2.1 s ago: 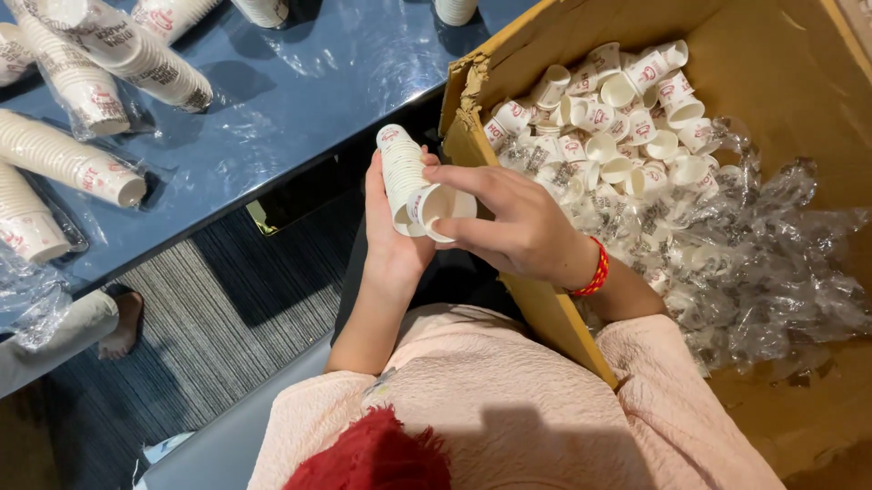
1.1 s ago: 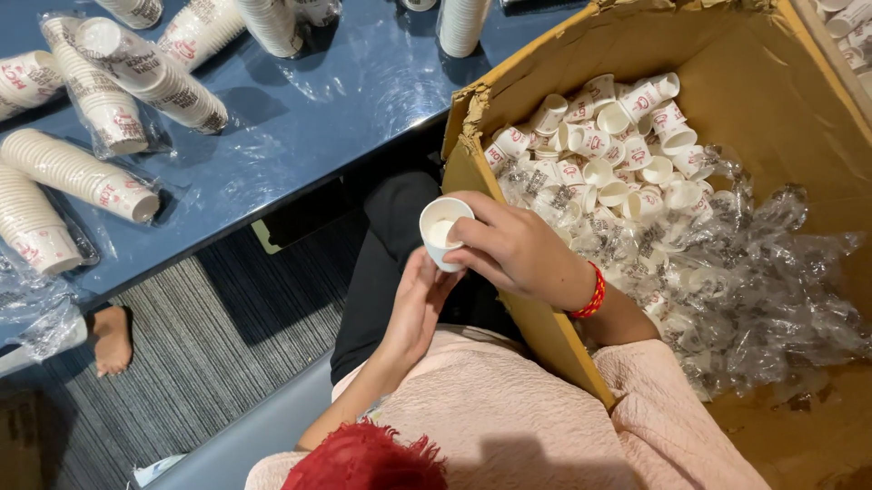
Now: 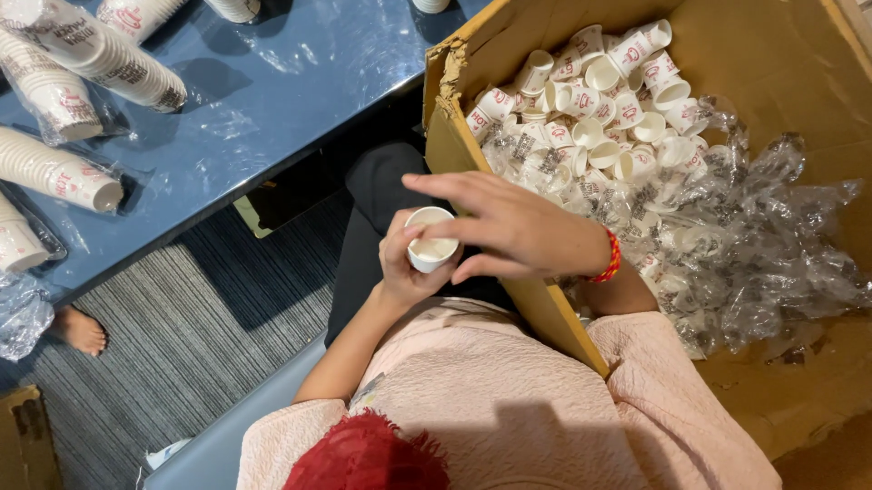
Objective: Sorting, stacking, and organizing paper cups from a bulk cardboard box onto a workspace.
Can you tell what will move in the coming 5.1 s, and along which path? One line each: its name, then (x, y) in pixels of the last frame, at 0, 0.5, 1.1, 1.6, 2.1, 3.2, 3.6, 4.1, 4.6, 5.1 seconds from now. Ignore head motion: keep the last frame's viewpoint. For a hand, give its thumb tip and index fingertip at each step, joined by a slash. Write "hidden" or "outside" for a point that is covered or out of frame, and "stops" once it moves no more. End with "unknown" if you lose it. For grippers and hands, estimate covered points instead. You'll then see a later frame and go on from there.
stack of white paper cups: (431, 245) (351, 155) (438, 189) (450, 198) (424, 205) (357, 145) (366, 142) (559, 111) (626, 127) (630, 128)
white paper cup with red print: (488, 112) (483, 103) (492, 146) (496, 165) (440, 175) hidden hidden hidden hidden hidden
left hand: (464, 262)/(416, 225) (393, 159)/(320, 138) (451, 215)/(454, 160) (458, 234)/(465, 169) (455, 241)/(396, 148) (295, 141)/(373, 108) (308, 108)/(391, 112) (530, 63)/(600, 67) (636, 151)/(641, 100) (640, 154)/(634, 103)
right hand: (456, 281)/(426, 235) (476, 115)/(492, 83) (517, 149)/(533, 133) (495, 208)/(484, 189) (452, 221)/(440, 198) (429, 251)/(437, 234) (452, 272)/(435, 255) (496, 406)/(495, 379) (662, 119)/(699, 50) (694, 129)/(704, 88)

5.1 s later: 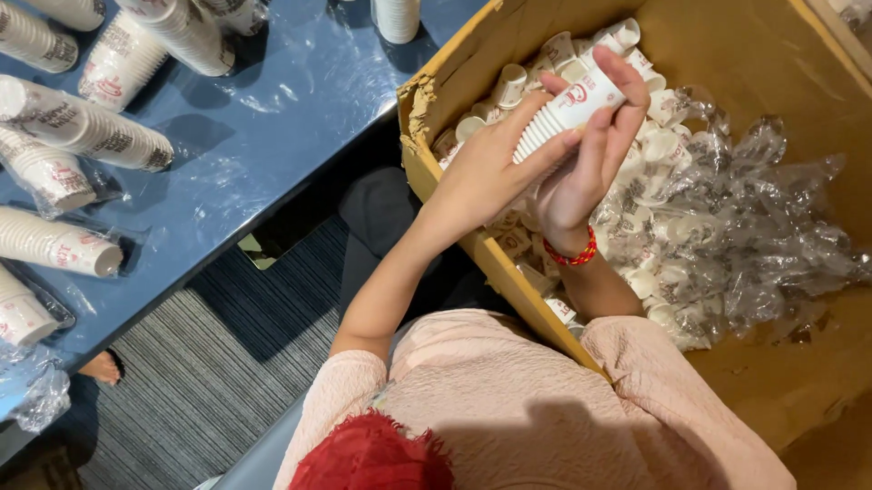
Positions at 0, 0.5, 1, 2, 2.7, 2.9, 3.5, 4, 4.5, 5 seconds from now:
stack of white paper cups: (561, 122) (545, 134) (541, 129) (537, 136) (542, 136) (540, 135) (541, 135) (539, 137) (537, 135) (534, 132)
left hand: (573, 144)/(561, 100) (547, 113)/(556, 99) (551, 115)/(550, 81) (539, 110)/(553, 95) (537, 108)/(558, 98) (537, 106)/(557, 97) (538, 108)/(556, 97) (535, 108)/(553, 97) (532, 106)/(552, 98) (526, 103)/(546, 95)
right hand: (617, 112)/(618, 75) (572, 133)/(604, 57) (573, 123)/(623, 49) (566, 133)/(605, 62) (566, 137)/(609, 60) (562, 137)/(605, 67) (561, 127)/(615, 74) (550, 139)/(613, 75) (547, 141)/(609, 79) (542, 151)/(600, 82)

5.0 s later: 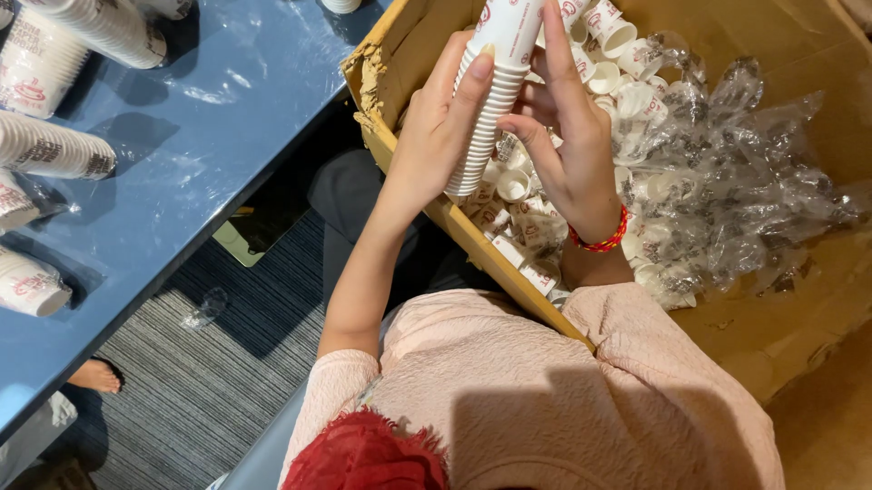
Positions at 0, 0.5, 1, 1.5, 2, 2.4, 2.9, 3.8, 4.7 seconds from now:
stack of white paper cups: (493, 90) (488, 93) (488, 93) (485, 97) (482, 98) (476, 99) (473, 100) (464, 105) (464, 108)
left hand: (479, 57)/(503, 45) (477, 60)/(502, 45) (478, 62)/(503, 42) (478, 68)/(499, 46) (476, 67)/(493, 45) (473, 71)/(482, 28) (472, 70)/(487, 44) (468, 71)/(485, 53) (462, 75)/(479, 63)
right hand: (506, 110)/(558, 23) (499, 119)/(555, 27) (490, 133)/(554, 26) (485, 144)/(548, 33) (476, 159)/(544, 32) (475, 165)/(542, 37) (473, 171)/(539, 40) (464, 182)/(526, 49) (463, 188)/(513, 58)

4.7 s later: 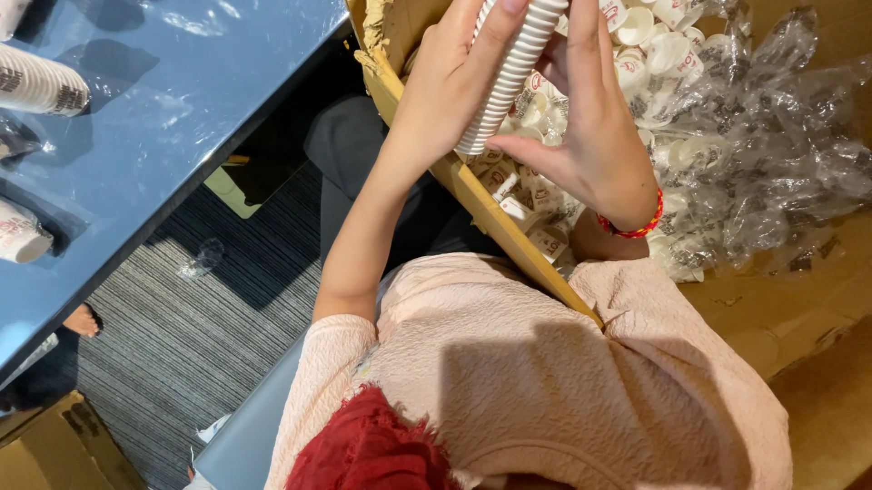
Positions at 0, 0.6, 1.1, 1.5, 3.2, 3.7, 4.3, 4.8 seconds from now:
stack of white paper cups: (516, 49) (474, 36) (383, 32) (367, 38) (46, 191) stops
clear printed plastic sleeve: hidden hidden hidden hidden (248, 44) (154, 251) (216, 259) (234, 227)
left hand: (507, 5)/outside outside (301, 26)/(409, 6) (278, 50)/(393, 11) (185, 175)/(118, 181) (181, 274)/(193, 211) (135, 301)/(124, 281) (165, 216)/(168, 209)
right hand: (484, 146)/outside (482, 122)/outside (474, 84)/(469, 42) (472, 92)/(472, 36) (351, 93)/(324, 99) (200, 248)/(171, 255) (188, 245)/(203, 250) (164, 168)/(168, 162)

